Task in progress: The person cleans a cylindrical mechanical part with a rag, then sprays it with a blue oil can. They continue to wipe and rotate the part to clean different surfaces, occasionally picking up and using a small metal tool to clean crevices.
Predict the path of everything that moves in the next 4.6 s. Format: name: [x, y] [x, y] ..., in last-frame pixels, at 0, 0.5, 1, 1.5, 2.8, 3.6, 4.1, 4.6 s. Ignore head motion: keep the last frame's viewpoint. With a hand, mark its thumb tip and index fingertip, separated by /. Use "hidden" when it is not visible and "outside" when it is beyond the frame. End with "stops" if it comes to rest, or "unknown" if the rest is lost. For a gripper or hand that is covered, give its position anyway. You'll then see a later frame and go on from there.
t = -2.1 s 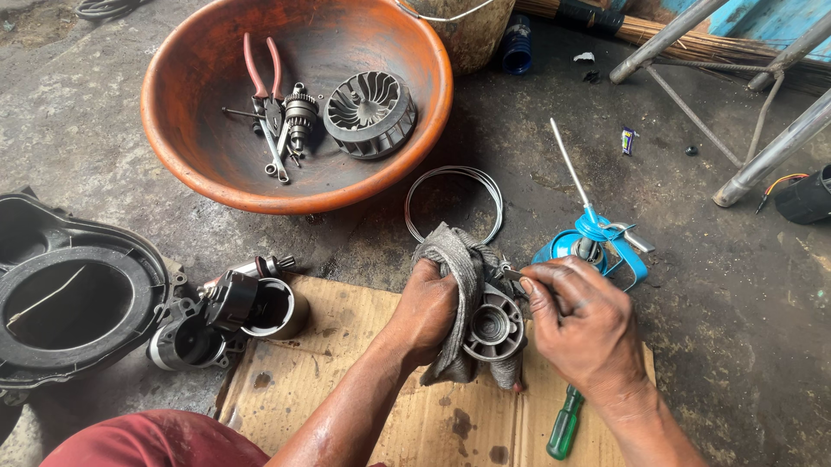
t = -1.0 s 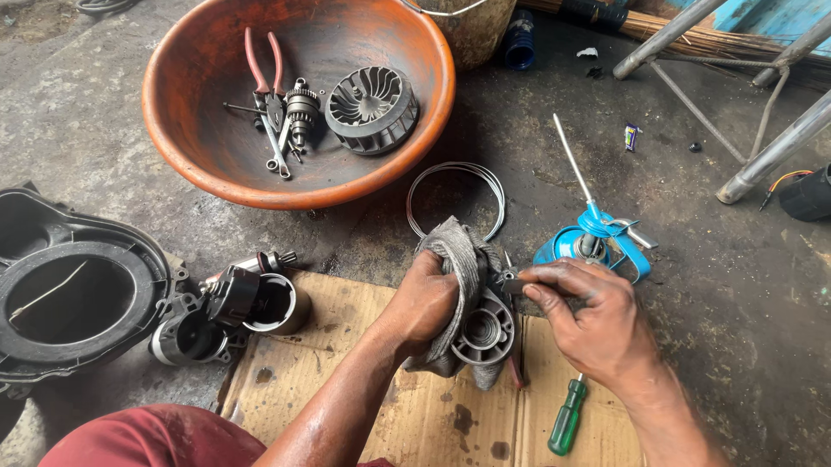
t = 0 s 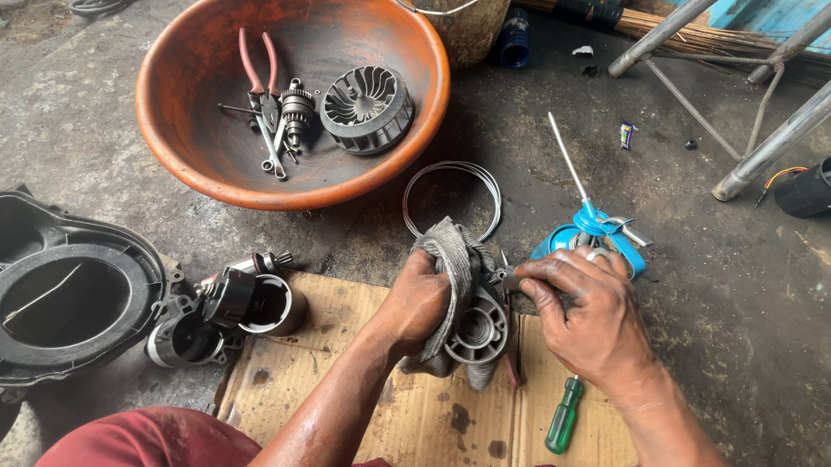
grey cloth rag: [453, 270] [422, 253] [463, 266] [455, 257] [436, 253] [450, 255] [444, 267] [427, 263]
round ribbed metal housing: [475, 326] [467, 287] [490, 316] [491, 317] [469, 303] [482, 316] [483, 321] [466, 299]
small flat metal scraper: [514, 283] [531, 294] [552, 273] [546, 275] [573, 269] hidden hidden hidden
left hand: [467, 267]/[469, 254] [441, 232]/[466, 225] [491, 276]/[501, 264] [480, 265]/[483, 255] [455, 240]/[454, 231] [476, 256]/[478, 248] [463, 249]/[471, 244] [435, 237]/[442, 241]
right hand: [529, 288]/[525, 278] [512, 313]/[503, 307] [507, 291]/[530, 275] [506, 286]/[522, 285] [540, 263]/[551, 257] [537, 260]/[522, 285] [520, 285]/[515, 277] [521, 370]/[541, 390]

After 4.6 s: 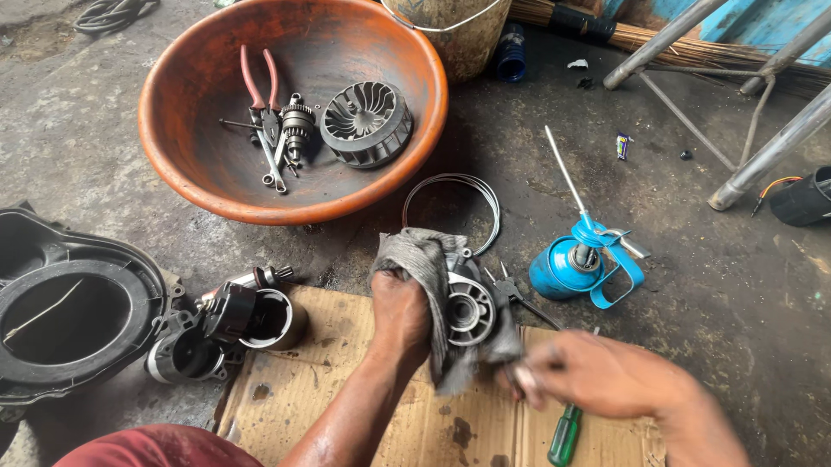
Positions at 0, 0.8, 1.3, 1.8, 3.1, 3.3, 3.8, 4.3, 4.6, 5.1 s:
grey cloth rag: [426, 275] [467, 290] [466, 290] [462, 292] stops
round ribbed metal housing: [465, 310] [488, 344] [485, 344] stops
left hand: [434, 249]/[441, 253] [482, 283]/[488, 286] [482, 283]/[487, 290] [476, 277]/[483, 277] [475, 279]/[484, 274] [472, 273]/[482, 272] [479, 280]/[485, 275] [472, 277]/[481, 271] [475, 278]/[484, 272] [478, 280]/[485, 274]
right hand: [520, 381]/[541, 401] [536, 298]/[533, 287] [533, 303]/[531, 295] [530, 306]/[530, 293] [524, 303]/[528, 288] [520, 312]/[519, 298] [527, 303]/[528, 289] [526, 301]/[523, 289] [524, 302]/[522, 290] [522, 308]/[522, 295]

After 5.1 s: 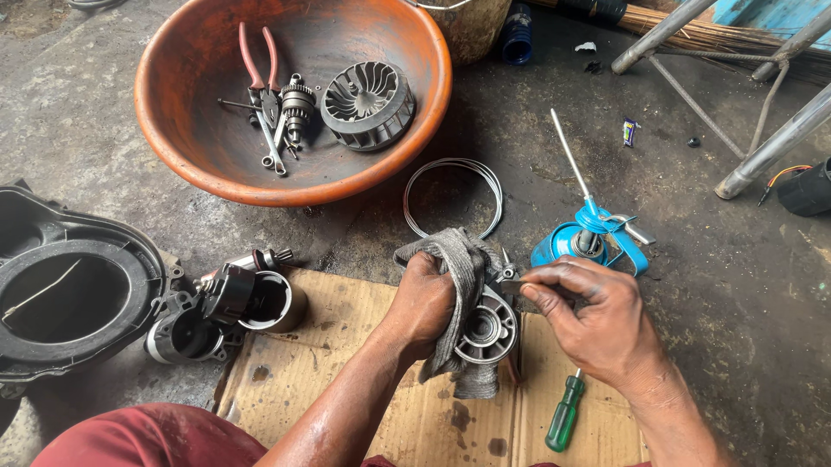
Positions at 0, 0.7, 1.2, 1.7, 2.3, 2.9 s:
grey cloth rag: [461, 276] [460, 273] [476, 278] [454, 279] [465, 284] [421, 266]
round ribbed metal housing: [484, 324] [485, 321] [490, 337] [496, 305] [489, 330] [526, 385]
small flat metal scraper: [514, 283] [516, 271] [510, 266] hidden hidden hidden
left hand: [480, 266]/[488, 260] [476, 258]/[483, 256] [495, 279]/[497, 277] [468, 274]/[474, 264] [479, 283]/[475, 271] [396, 210]/[443, 214]
right hand: [524, 293]/[524, 280] [529, 281]/[532, 273] [519, 284]/[510, 278] [477, 324]/[508, 288] [481, 336]/[492, 321] [512, 366]/[536, 311]

